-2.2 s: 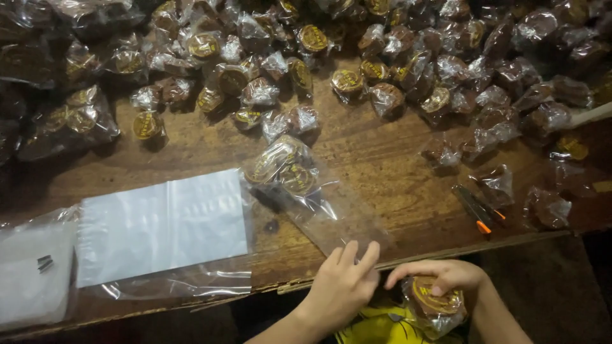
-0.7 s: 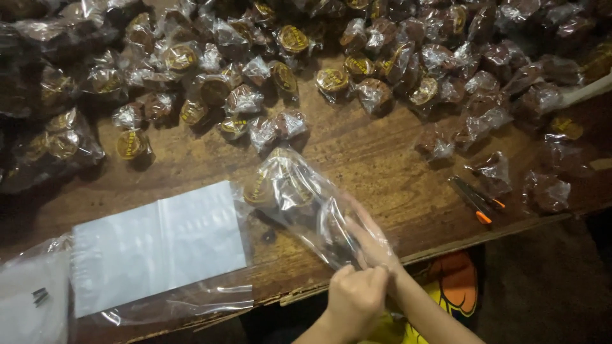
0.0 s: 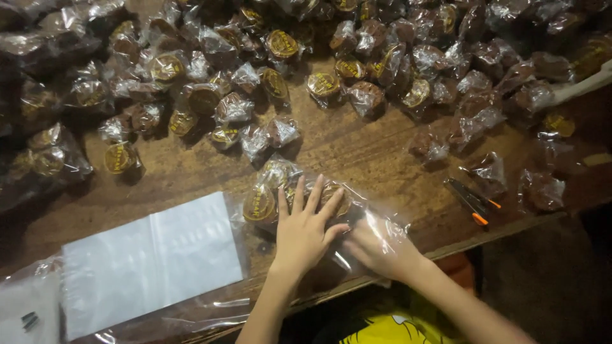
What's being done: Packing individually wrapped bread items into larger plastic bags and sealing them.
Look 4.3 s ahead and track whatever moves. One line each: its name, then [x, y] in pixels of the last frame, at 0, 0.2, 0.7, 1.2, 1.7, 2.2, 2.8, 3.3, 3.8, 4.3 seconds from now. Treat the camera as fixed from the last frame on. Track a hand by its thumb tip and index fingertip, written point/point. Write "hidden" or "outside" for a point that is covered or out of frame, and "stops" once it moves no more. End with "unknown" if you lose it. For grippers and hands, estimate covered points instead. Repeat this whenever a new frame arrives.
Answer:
clear plastic bag: [325, 218] [323, 219] [320, 215] [325, 217] [323, 216] [321, 218] [315, 210] [325, 212] [314, 217] [317, 218]
wrapped bread with yellow label: hidden hidden hidden hidden [392, 68] [409, 134] [458, 224] [369, 232] [324, 239] [327, 234]
left hand: [350, 227]/[341, 191] [354, 239]/[343, 195] [353, 237]/[341, 191] [352, 237]/[342, 190] [351, 232]/[340, 188] [356, 228]/[343, 189] [384, 244]/[387, 250] [409, 254]/[414, 228] [386, 279]/[382, 287] [371, 263]/[318, 215]
right hand: [345, 245]/[352, 238] [342, 238]/[355, 221] [407, 231]/[390, 231] [355, 98]/[351, 101] [397, 93]/[384, 62] [413, 137]/[408, 111] [465, 219]/[443, 206] [376, 238]/[367, 220] [328, 242]/[358, 242] [344, 260]/[347, 249]

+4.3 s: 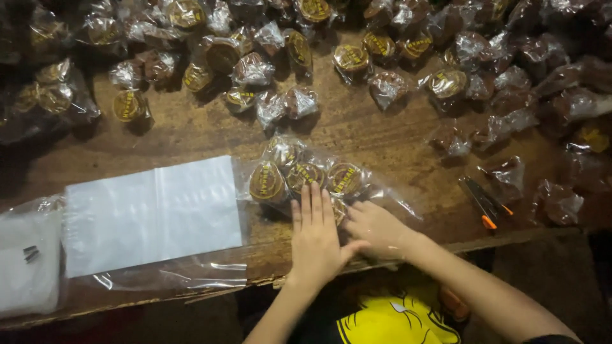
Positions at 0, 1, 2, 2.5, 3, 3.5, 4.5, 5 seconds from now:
clear plastic bag: [325, 194] [317, 194] [366, 188] [368, 161] [373, 183] [378, 204] [381, 215] [383, 210]
wrapped bread with yellow label: [333, 211] [317, 204] hidden hidden hidden hidden hidden hidden
left hand: [373, 246]/[327, 191] [353, 250]/[313, 200] [322, 186]/[331, 202] [351, 161]/[348, 155] [375, 173]/[360, 129] [373, 203]/[368, 201] [358, 214]/[380, 196] [370, 219]/[372, 217]
right hand: [345, 240]/[349, 230] [384, 260]/[356, 202] [378, 221]/[400, 154] [402, 142]/[417, 129] [370, 191]/[374, 188] [393, 208]/[393, 176] [397, 215]/[403, 205] [399, 221]/[397, 218]

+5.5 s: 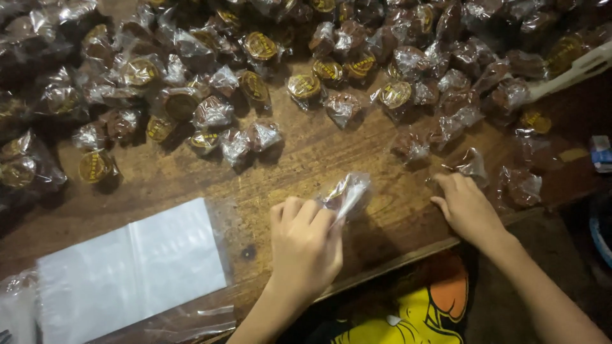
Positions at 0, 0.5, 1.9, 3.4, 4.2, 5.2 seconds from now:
clear plastic bag: [337, 205] [363, 230] [350, 228] hidden hidden hidden
black and orange stapler: [454, 196] [415, 235] [482, 242] [447, 205] stops
wrapped bread with yellow label: [303, 89] [303, 89] [303, 89] [303, 89] [256, 73] [253, 117]
wrapped brown bread: [265, 136] [265, 136] [265, 136] [265, 136] [265, 136] [282, 111]
wrapped brown bread: [235, 146] [235, 146] [235, 146] [235, 146] [235, 146] [254, 127]
left hand: [338, 218]/[330, 227] [366, 240]/[356, 249] [361, 255]/[331, 229] [226, 259]/[211, 241] [225, 266]/[204, 246] [199, 285]/[204, 276]
right hand: [434, 201]/[438, 177] [440, 232]/[416, 222] [543, 218]/[494, 220] [422, 173]/[417, 156] [247, 76]/[261, 71] [244, 144]/[232, 137]

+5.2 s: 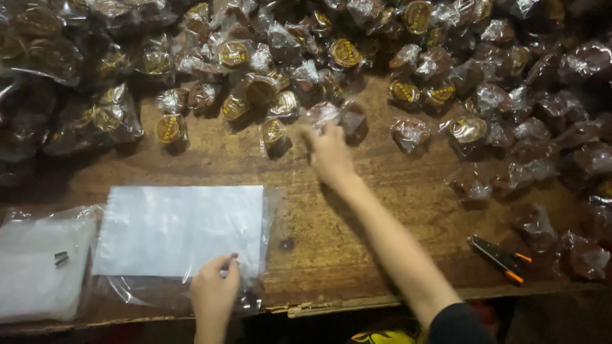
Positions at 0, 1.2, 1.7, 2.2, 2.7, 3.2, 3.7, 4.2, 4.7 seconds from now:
clear plastic bag: [186, 234] [307, 168] [310, 169] [349, 173] [336, 177] [337, 185] [338, 186] [341, 178] [337, 179]
wrapped bread with yellow label: [325, 119] [387, 235] [381, 228] [374, 185] [353, 202] hidden hidden hidden hidden
wrapped bread with yellow label: [468, 133] [468, 133] [468, 133] [468, 133] [468, 133] [461, 128] [406, 122] [422, 159] [382, 201]
wrapped brown bread: [410, 134] [410, 134] [410, 134] [410, 134] [410, 134] [410, 134] [405, 137] [420, 171] [383, 211]
left hand: [233, 264]/[237, 257] [344, 221]/[345, 213] [342, 214]/[344, 200] [387, 237]/[404, 219] [381, 252]/[349, 191] [379, 246]/[340, 192] [364, 221]/[342, 189] [367, 213]/[370, 182] [369, 208]/[388, 181]
right hand: [308, 143]/[298, 134] [388, 239]/[347, 225] [372, 212]/[345, 208] [374, 189]/[377, 168] [352, 200]/[351, 192] [456, 145]/[451, 127] [397, 127]/[422, 112] [416, 183]/[424, 149] [393, 188]/[381, 185]

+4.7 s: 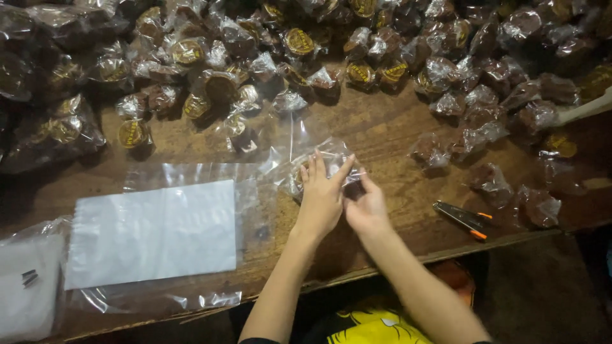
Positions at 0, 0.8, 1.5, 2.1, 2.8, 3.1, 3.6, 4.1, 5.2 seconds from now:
clear plastic bag: [306, 162] [304, 157] [320, 159] [321, 157] [315, 161] [317, 163] [323, 172] [331, 188] [336, 196]
wrapped bread with yellow label: [352, 180] [342, 165] hidden hidden hidden hidden hidden hidden hidden
wrapped bread with yellow label: [393, 74] [393, 74] [393, 74] [432, 56] [395, 142] [376, 197] [361, 201] [334, 195] [322, 176]
left hand: [339, 187]/[353, 158] [355, 159]/[341, 136] [362, 172]/[342, 143] [361, 176]/[342, 144] [344, 186]/[344, 181] [352, 195]/[359, 179] [364, 215]/[373, 198] [361, 240]/[370, 227] [333, 166]/[331, 139]
right hand: [359, 165]/[349, 165] [352, 172]/[355, 159] [391, 93]/[387, 90] [422, 57]/[436, 50] [390, 154]/[386, 131] [368, 190]/[355, 168] [350, 214]/[351, 188] [326, 181]/[337, 168] [337, 225]/[347, 217]

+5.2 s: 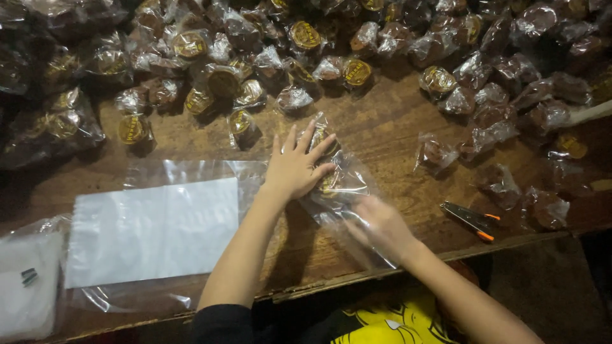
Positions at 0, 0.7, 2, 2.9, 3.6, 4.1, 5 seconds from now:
clear plastic bag: [339, 196] [346, 198] [331, 198] [339, 190] [334, 181] [342, 191] [336, 179]
wrapped bread with yellow label: [357, 74] [357, 74] [374, 98] [477, 248] [372, 219] [369, 211] hidden
left hand: [337, 165]/[334, 137] [341, 165]/[338, 134] [345, 168]/[337, 136] [360, 249]/[361, 248] [385, 244]/[393, 242] [383, 249]/[372, 241] [408, 221]/[388, 164]
right hand: [340, 225]/[350, 217] [422, 297]/[381, 281] [370, 116]/[358, 96] [514, 243]/[451, 211] [369, 253]/[379, 213] [363, 201]/[383, 184] [387, 230]/[385, 216]

